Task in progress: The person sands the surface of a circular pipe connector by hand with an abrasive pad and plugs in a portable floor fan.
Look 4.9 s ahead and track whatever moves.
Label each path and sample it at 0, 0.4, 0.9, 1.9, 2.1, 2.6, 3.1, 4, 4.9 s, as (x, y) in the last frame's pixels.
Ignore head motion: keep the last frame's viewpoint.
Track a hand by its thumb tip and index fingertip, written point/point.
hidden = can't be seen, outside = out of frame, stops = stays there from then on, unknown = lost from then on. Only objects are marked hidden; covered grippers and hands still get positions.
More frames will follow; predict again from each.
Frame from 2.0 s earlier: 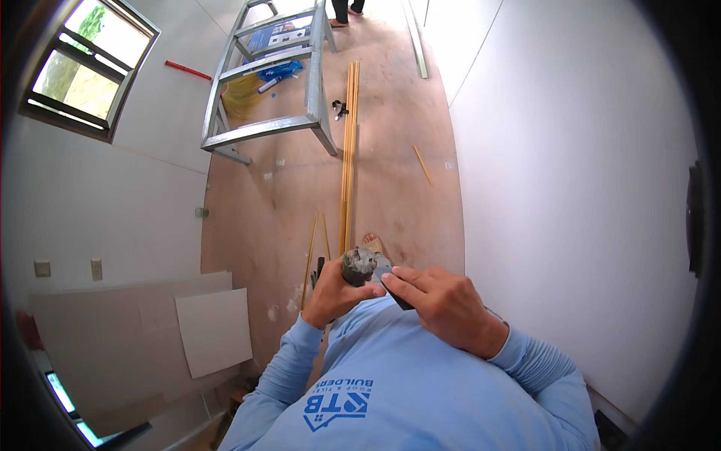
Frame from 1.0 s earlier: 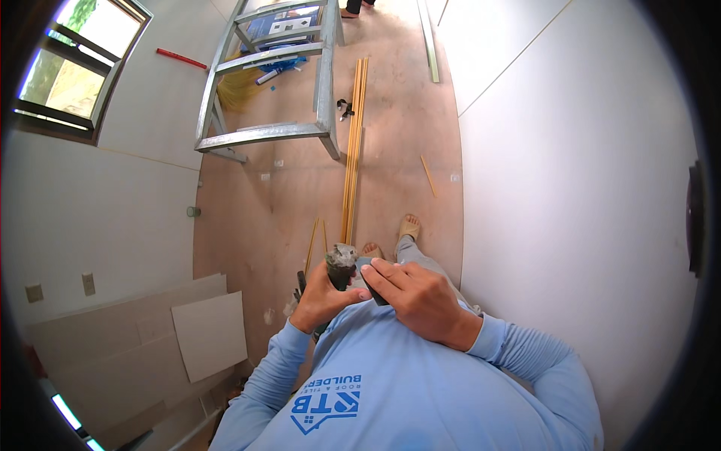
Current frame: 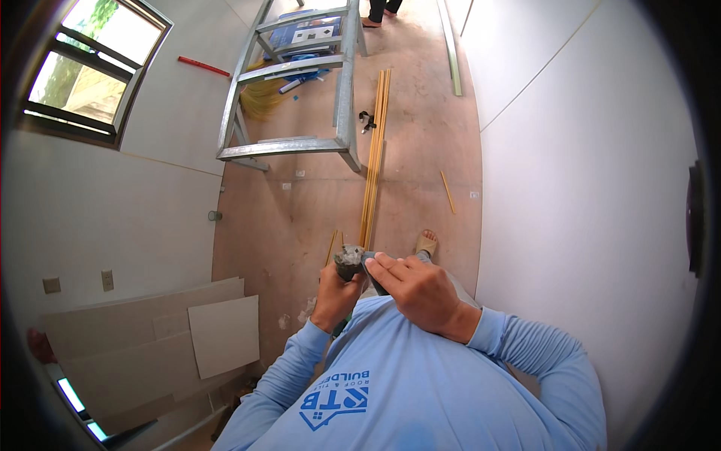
caulking gun with crusted round end: (349, 262) (353, 259) (357, 253) (368, 253) (367, 249) (374, 251) (368, 245) (329, 282) (348, 338)
flat blue-gray abrasive pad: (375, 276) (384, 272) (393, 271) (403, 268) (399, 268) (402, 263) (403, 263) (350, 291) (361, 340)
left hand: (363, 269)/(365, 266) (369, 266)/(370, 266) (375, 264)/(376, 257) (385, 263)/(385, 260) (385, 260)/(383, 258) (388, 262)/(388, 258) (386, 254)/(386, 249) (344, 285)/(335, 280) (356, 333)/(350, 338)
right hand: (391, 284)/(375, 260) (397, 278)/(378, 255) (410, 278)/(393, 257) (417, 276)/(401, 254) (418, 277)/(403, 255) (417, 272)/(404, 250) (421, 269)/(402, 249) (351, 286)/(332, 285) (355, 335)/(342, 341)

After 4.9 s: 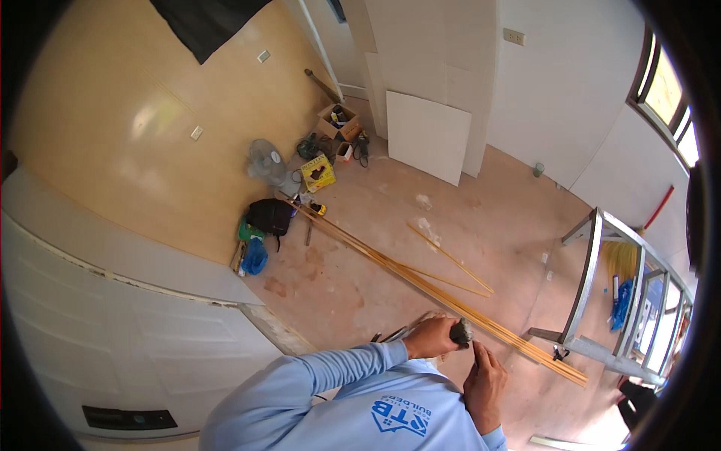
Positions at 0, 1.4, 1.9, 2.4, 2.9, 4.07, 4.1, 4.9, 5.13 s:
caulking gun with crusted round end: (461, 333) (274, 197) (252, 156) (224, 179) (207, 216) (210, 208) (209, 207) (206, 203) (204, 203)
flat blue-gray abrasive pad: (474, 363) (279, 187) (266, 142) (240, 166) (217, 206) (220, 198) (220, 196) (216, 193) (214, 193)
left hand: (465, 345)/(458, 332) (279, 191)/(283, 198) (257, 149)/(261, 153) (227, 173)/(229, 177) (211, 210)/(212, 214) (213, 202)/(215, 207) (213, 201)/(214, 205) (210, 197)/(210, 201) (208, 197)/(209, 201)
right hand: (481, 360)/(478, 344) (285, 187)/(276, 183) (272, 141)/(260, 141) (248, 138)/(246, 137) (254, 179)/(255, 178) (207, 130)/(209, 132) stops

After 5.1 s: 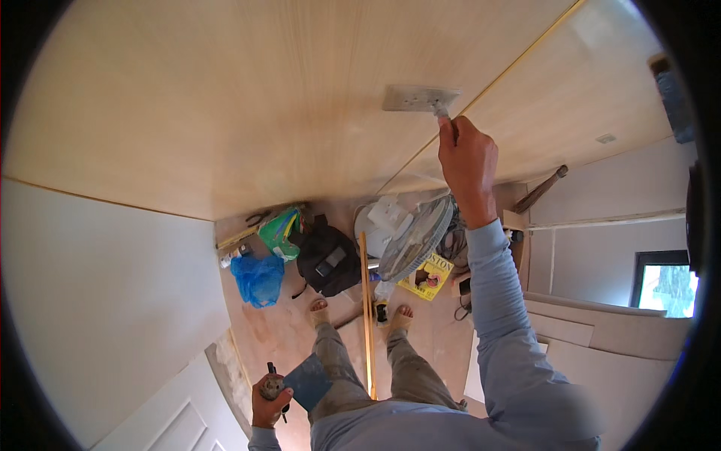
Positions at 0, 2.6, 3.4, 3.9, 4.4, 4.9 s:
caulking gun with crusted round end: (272, 388) (285, 390) (268, 413) (263, 411) (262, 410) (253, 397)
flat blue-gray abrasive pad: (308, 381) (314, 392) (300, 407) (296, 405) (297, 405) (287, 393)
white portable floor fan: (410, 233) (410, 233) (405, 239) (398, 253) (391, 245) (400, 242)
left hand: (291, 391)/(284, 381) (306, 378)/(307, 379) (283, 414)/(274, 405) (278, 412)/(265, 402) (277, 413)/(266, 402) (268, 400)/(260, 386)
right hand: (441, 119)/(454, 137) (413, 301)/(415, 297) (405, 229)/(404, 224) (406, 239)/(408, 237) (401, 228)/(399, 225) (379, 269)/(379, 265)

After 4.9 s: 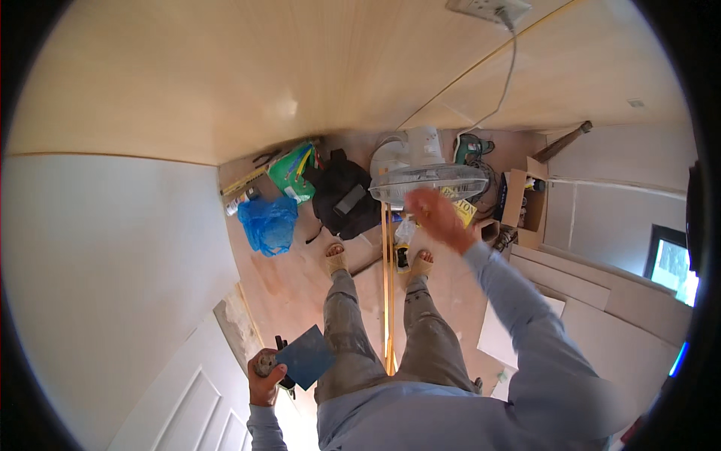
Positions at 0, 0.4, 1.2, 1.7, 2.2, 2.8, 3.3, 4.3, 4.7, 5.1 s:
caulking gun with crusted round end: (266, 364) (257, 351) (309, 385) (300, 381) (246, 336) (230, 321) (246, 297) outside outside outside
flat blue-gray abrasive pad: (305, 356) (298, 358) (355, 406) (338, 393) (285, 345) (270, 330) (289, 313) outside outside outside
left hand: (284, 367)/(273, 351) (278, 359)/(272, 347) (330, 399)/(324, 379) (320, 390)/(314, 378) (268, 346)/(262, 335) (250, 331)/(245, 321) (266, 310)/(259, 294) outside outside outside
right hand: (412, 203)/(410, 199) (400, 328)/(401, 325) (362, 432)/(383, 395) (404, 345)/(412, 327) (404, 157)/(415, 151) (412, 148)/(424, 143) (314, 326)/(323, 283) outside outside outside

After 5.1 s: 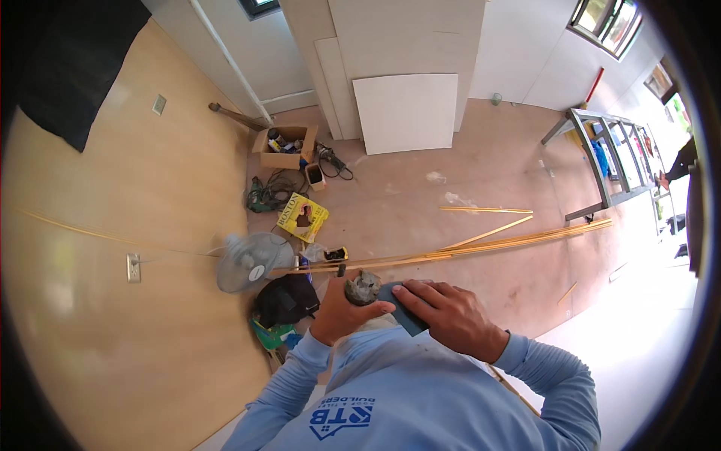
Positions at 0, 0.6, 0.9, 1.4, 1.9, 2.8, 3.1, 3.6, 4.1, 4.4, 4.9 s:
caulking gun with crusted round end: (362, 289) (379, 287) (426, 299) (536, 282) (598, 262) (636, 235) (642, 236) (653, 256) (663, 258) (662, 247) (665, 225)
flat blue-gray abrasive pad: (403, 308) (419, 313) (458, 325) (560, 304) (614, 295) (648, 253) (654, 258) (664, 268) (670, 271) (671, 257) (674, 231)
left hand: (392, 306)/(376, 286) (406, 312)/(394, 286) (447, 331)/(434, 305) (547, 306)/(544, 287) (599, 283)/(599, 273) (638, 248)/(634, 247) (643, 247)/(639, 247) (654, 266)/(651, 264) (664, 267)/(661, 266) (664, 255)/(661, 254) (666, 232)/(664, 230)
right hand: (426, 314)/(398, 290) (437, 325)/(419, 295) (473, 341)/(466, 309) (559, 322)/(567, 287) (611, 305)/(620, 285) (647, 264)/(650, 248) (653, 269)/(657, 252) (662, 282)/(666, 265) (669, 283)/(671, 268) (671, 267)/(672, 255) (674, 239)/(675, 229)

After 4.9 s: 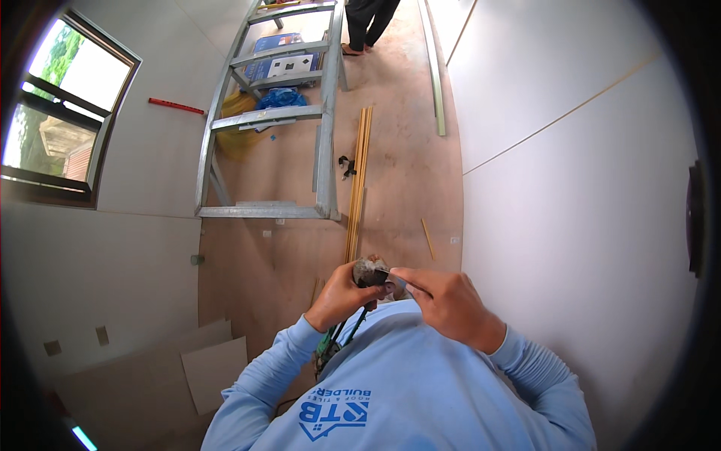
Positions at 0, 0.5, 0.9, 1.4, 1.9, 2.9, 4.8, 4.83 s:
caulking gun with crusted round end: (371, 274) (375, 246) (367, 212) (386, 199) (388, 174) (402, 154) (359, 119) (375, 123)
flat blue-gray abrasive pad: (398, 281) (403, 251) (399, 208) (418, 192) (426, 161) (434, 141) (372, 99) (376, 101)
left hand: (388, 287)/(382, 282) (393, 258)/(383, 244) (384, 220)/(377, 209) (400, 205)/(390, 197) (411, 181)/(401, 178) (423, 162)/(412, 152) (381, 121)/(369, 115) (391, 126)/(376, 118)
right hand: (418, 294)/(396, 268) (429, 260)/(408, 243) (420, 220)/(403, 196) (439, 200)/(423, 185) (444, 167)/(425, 151) (455, 150)/(434, 133) (394, 107)/(374, 90) (393, 106)/(374, 91)

